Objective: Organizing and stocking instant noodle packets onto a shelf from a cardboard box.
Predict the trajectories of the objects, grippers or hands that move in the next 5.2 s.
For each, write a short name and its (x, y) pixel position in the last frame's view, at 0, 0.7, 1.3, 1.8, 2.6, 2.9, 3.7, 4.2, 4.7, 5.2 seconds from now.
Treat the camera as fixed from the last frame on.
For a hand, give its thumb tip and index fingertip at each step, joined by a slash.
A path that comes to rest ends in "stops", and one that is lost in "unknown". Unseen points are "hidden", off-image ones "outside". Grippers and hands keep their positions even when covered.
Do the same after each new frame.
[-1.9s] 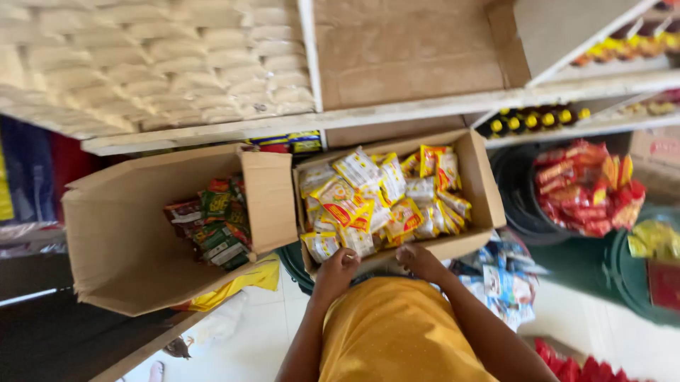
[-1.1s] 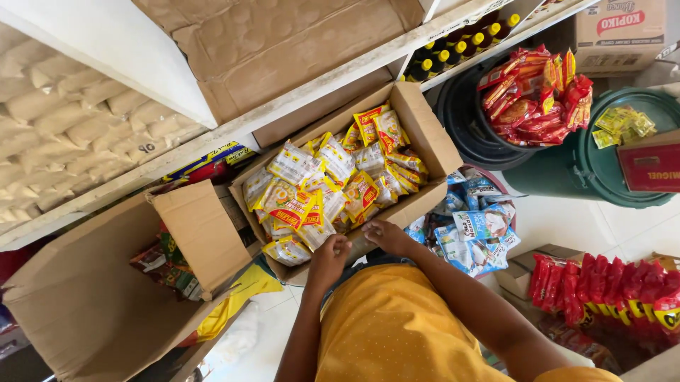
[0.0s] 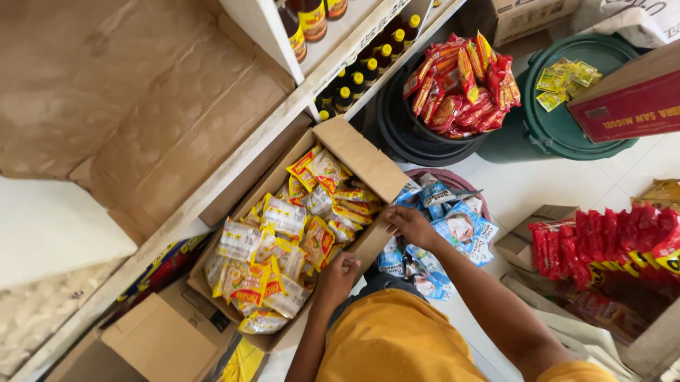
yellow Payless noodle packet: (244, 286) (244, 286) (244, 286) (244, 286) (244, 286) (244, 286) (241, 269) (238, 262) (288, 271) (276, 234)
left hand: (359, 263)/(352, 257) (358, 255)/(352, 251) (346, 265)/(339, 264) (353, 248)/(348, 247) (339, 253)/(332, 252) (316, 266)/(311, 264) (251, 288)/(240, 285) (259, 267)/(248, 270) (285, 281)/(276, 271) (300, 261)/(297, 279)
right hand: (390, 215)/(384, 217) (403, 192)/(398, 199) (459, 131)/(451, 131) (450, 133)/(443, 134) (351, 215)/(348, 215) (326, 247)/(325, 244) (273, 267)/(268, 257) (282, 273)/(262, 256) (281, 259)/(275, 245) (284, 210)/(284, 215)

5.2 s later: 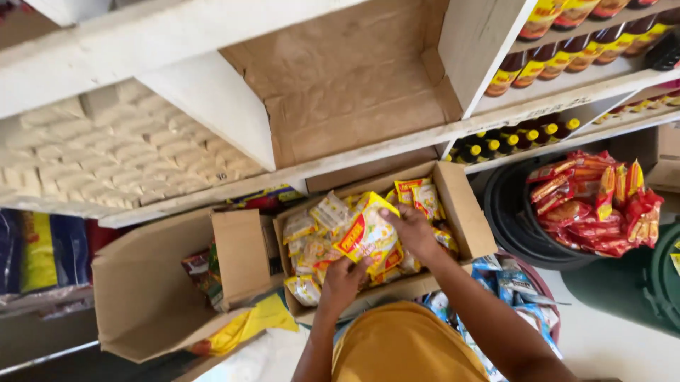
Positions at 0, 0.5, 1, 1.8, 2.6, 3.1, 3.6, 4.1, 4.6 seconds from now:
yellow Payless noodle packet: (367, 230) (376, 221) (387, 35) outside outside outside outside outside outside
left hand: (370, 262)/(358, 276) (378, 251)/(368, 231) (400, 111)/(369, 79) outside outside outside outside (303, 65)/(319, 57) (322, 290)/(324, 286)
right hand: (383, 215)/(380, 220) (399, 198)/(395, 197) (430, 76)/(466, 15) outside outside outside outside outside (374, 298)/(375, 293)

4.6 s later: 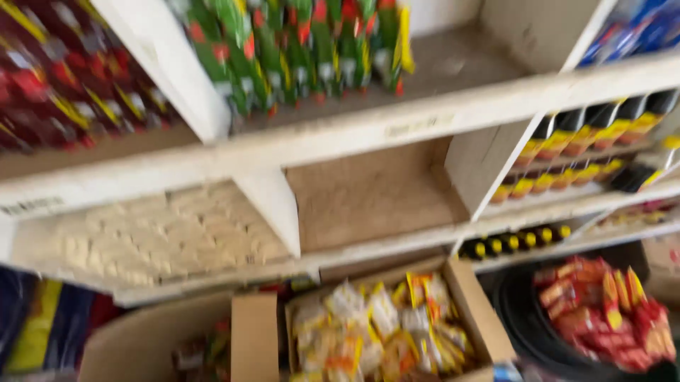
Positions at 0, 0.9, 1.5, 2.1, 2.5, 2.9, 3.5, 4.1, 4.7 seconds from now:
yellow Payless noodle packet: hidden (334, 332) (359, 329) (357, 347) (369, 366) (363, 320) (366, 313) (381, 241) (380, 68)
left hand: (337, 369)/(338, 365) (345, 342)/(343, 341) (338, 324)/(341, 332) (332, 329)/(338, 339) (353, 332)/(347, 327) (354, 337)/(355, 336) (350, 328)/(356, 323) (388, 267)/(378, 250) (410, 95)/(400, 78)
right hand: (395, 379)/(393, 375) (348, 314)/(344, 285) (372, 316)/(375, 322) (372, 328)/(374, 335) (372, 347)/(375, 341) (381, 313)/(376, 306) (394, 296)/(391, 299) (402, 272)/(402, 250) (417, 90)/(415, 68)

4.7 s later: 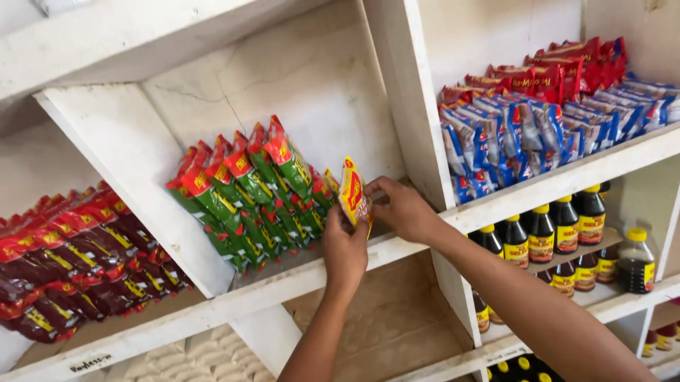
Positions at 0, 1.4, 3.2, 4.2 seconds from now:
yellow Payless noodle packet: (354, 194) (347, 191) (341, 187) (341, 187)
left hand: (364, 218)/(355, 206) (368, 214)/(353, 193) outside outside
right hand: (371, 212)/(367, 197) (353, 195)/(350, 185) outside outside

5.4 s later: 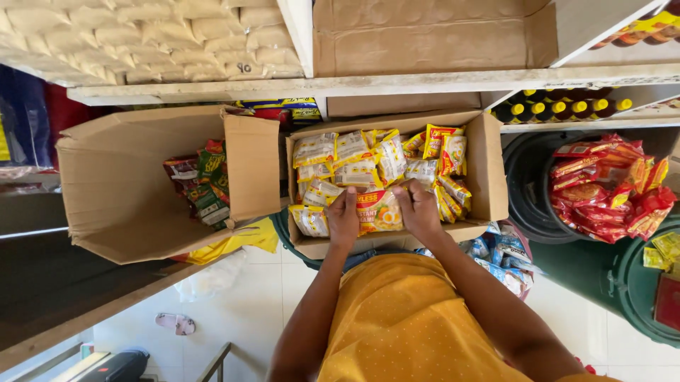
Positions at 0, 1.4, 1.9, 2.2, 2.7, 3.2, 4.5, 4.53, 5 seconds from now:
yellow Payless noodle packet: (378, 210) (589, 80) hidden hidden outside outside outside outside hidden
left hand: (349, 189)/(362, 191) (501, 116)/(498, 83) outside outside outside outside outside outside outside
right hand: (397, 187)/(401, 193) (527, 149)/(553, 117) outside outside outside outside outside outside unknown

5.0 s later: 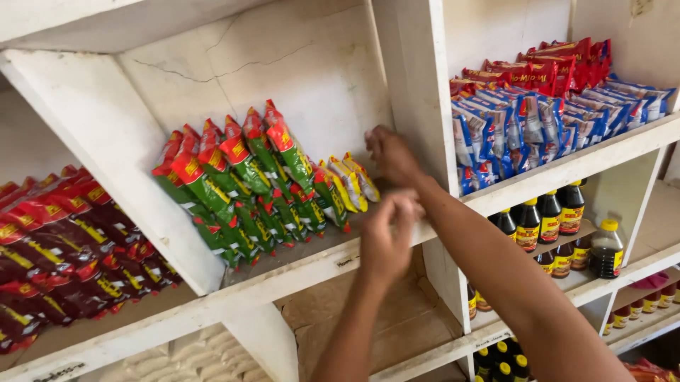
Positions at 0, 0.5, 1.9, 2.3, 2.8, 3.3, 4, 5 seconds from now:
left hand: (409, 210)/(415, 205) outside outside outside outside outside outside outside
right hand: (370, 136)/(371, 142) outside outside outside outside outside outside outside

